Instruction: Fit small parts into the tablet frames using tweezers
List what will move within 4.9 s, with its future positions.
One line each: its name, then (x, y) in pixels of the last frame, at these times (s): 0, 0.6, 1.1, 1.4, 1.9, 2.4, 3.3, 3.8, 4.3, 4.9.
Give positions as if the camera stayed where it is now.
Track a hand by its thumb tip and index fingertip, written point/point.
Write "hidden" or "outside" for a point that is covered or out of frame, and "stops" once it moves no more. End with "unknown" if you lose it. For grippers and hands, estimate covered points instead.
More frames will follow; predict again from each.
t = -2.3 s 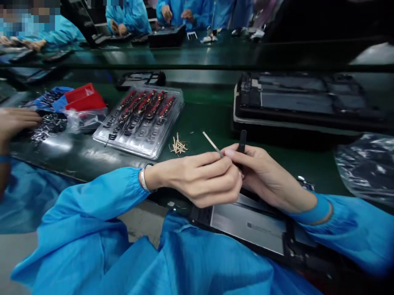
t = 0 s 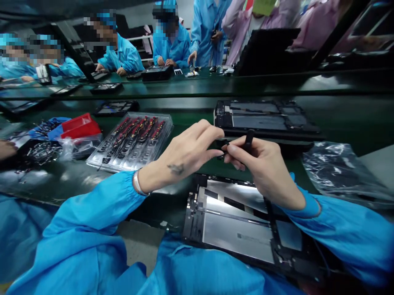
black tweezers: (248, 142) (248, 152) (253, 154) (257, 154) (263, 156) (247, 166) (286, 192) (282, 191) stops
thin black flex cable: (224, 147) (229, 156) (230, 158) (231, 160) (233, 162) (224, 161) (247, 188) stops
left hand: (223, 153)/(222, 141) (229, 152)/(223, 151) (163, 232)/(167, 229) (164, 239)/(169, 233) (226, 165)/(214, 174) (228, 157)/(224, 162) (221, 195)/(226, 190) (229, 196)/(232, 192) (229, 195)/(232, 190) (227, 192)/(238, 187)
right hand: (226, 147)/(226, 154) (224, 158)/(225, 168) unknown

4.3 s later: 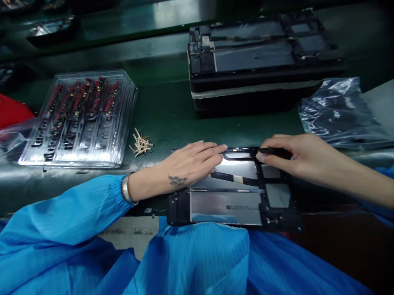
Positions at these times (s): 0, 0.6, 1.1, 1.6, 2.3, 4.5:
black tweezers: (275, 152) (271, 153) (268, 153) (291, 148) (250, 246) hidden
black tablet frame with silver panel: (233, 187) (233, 187) (233, 187) (233, 187) (230, 184) (238, 148)
thin black flex cable: (236, 157) (238, 156) (238, 156) (256, 156) (241, 151) hidden
left hand: (215, 168)/(218, 161) (212, 166)/(225, 156) (212, 166)/(226, 157) (232, 162)/(244, 155) (236, 143)/(231, 148) (238, 121)/(226, 106)
right hand: (256, 153)/(256, 156) (256, 154)/(259, 158) (256, 154)/(260, 159) (274, 151)/(271, 148) (221, 230)/(208, 211) unknown

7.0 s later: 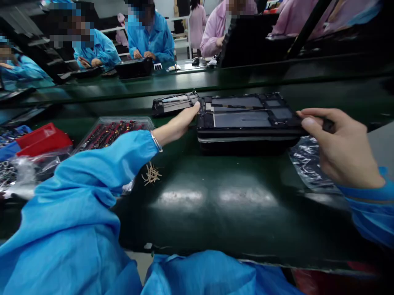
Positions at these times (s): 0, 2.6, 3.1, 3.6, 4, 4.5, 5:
black tweezers: (326, 125) hidden hidden (297, 174) (249, 168) stops
black tablet frame with silver panel: (246, 113) hidden outside (234, 224) stops

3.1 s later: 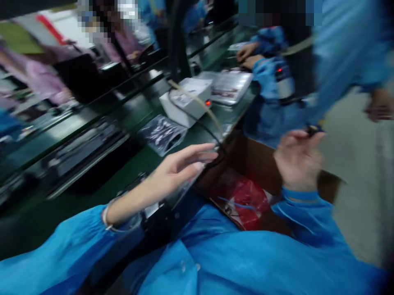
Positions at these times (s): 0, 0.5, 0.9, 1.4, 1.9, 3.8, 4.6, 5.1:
black tweezers: (313, 130) (75, 186) (101, 187) (99, 191) (99, 190) (48, 227) (56, 225) (56, 221)
black tablet frame with silver panel: (145, 225) (119, 234) (125, 234) stops
thin black flex cable: hidden hidden hidden hidden hidden outside (52, 247) (55, 239)
beige adhesive backing strip: hidden hidden hidden hidden hidden hidden (31, 233) (4, 286)
left hand: (202, 160)/(210, 145) (94, 223)/(104, 212) (90, 229)/(104, 217) (90, 232)/(102, 218) (87, 232)/(102, 217) outside (27, 253)/(41, 246) outside/(3, 291)
right hand: (310, 133)/(295, 132) (73, 197)/(81, 195) (97, 200)/(104, 198) (95, 205)/(103, 203) (93, 204)/(103, 200) (28, 246)/(55, 244) (43, 242)/(57, 243) (44, 242)/(61, 234)

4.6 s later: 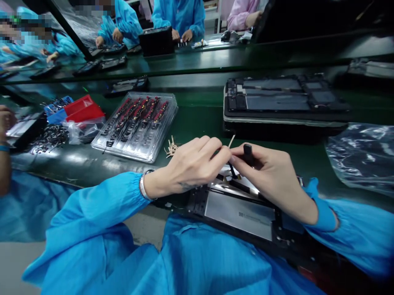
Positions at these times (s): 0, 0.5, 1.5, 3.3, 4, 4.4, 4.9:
black tweezers: (247, 153) (248, 149) (272, 133) (283, 162) (261, 151) (290, 166) (293, 180)
thin black flex cable: (232, 166) (226, 161) (244, 139) (229, 196) (247, 147) (253, 159) (259, 169)
beige adhesive backing strip: (231, 142) (172, 145) hidden hidden hidden hidden hidden
left hand: (225, 156)/(221, 155) (169, 142)/(169, 146) (241, 155)/(232, 154) (183, 211)/(186, 202) (254, 138)/(247, 144) (238, 166)/(243, 162) (230, 173)/(230, 174)
right hand: (229, 156)/(229, 164) (229, 156)/(229, 158) (243, 138)/(244, 142) (247, 168)/(251, 168) (238, 153)/(238, 156) (259, 162)/(262, 171) (277, 180)/(275, 183)

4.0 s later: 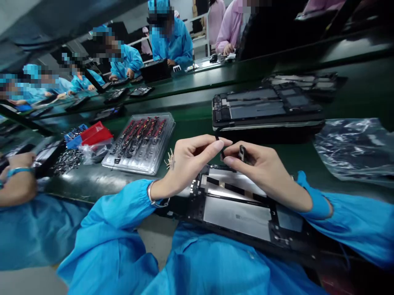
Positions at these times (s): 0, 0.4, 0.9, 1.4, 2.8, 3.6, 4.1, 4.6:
black tweezers: (243, 153) (267, 164) (284, 179) (280, 178) (279, 178) (274, 177) (257, 239) (260, 244)
black tablet frame with silver panel: (246, 209) (246, 209) (246, 209) (246, 209) (246, 209) (246, 209) (242, 201) (242, 197)
thin black flex cable: (223, 151) (231, 161) (246, 170) (246, 173) (250, 172) (256, 172) (250, 175) (250, 175)
left hand: (229, 143)/(229, 149) (224, 168)/(231, 165) (222, 176)/(224, 178) (229, 183)/(234, 178) (229, 179)/(241, 175) (240, 178)/(252, 174) (246, 163)/(250, 165) (248, 166)/(241, 164)
right hand: (223, 158)/(225, 160) (242, 164)/(247, 172) (270, 180)/(270, 183) (269, 179)/(268, 182) (268, 177)/(273, 183) (268, 177)/(272, 180) (284, 239)/(229, 229) (236, 226)/(227, 205)

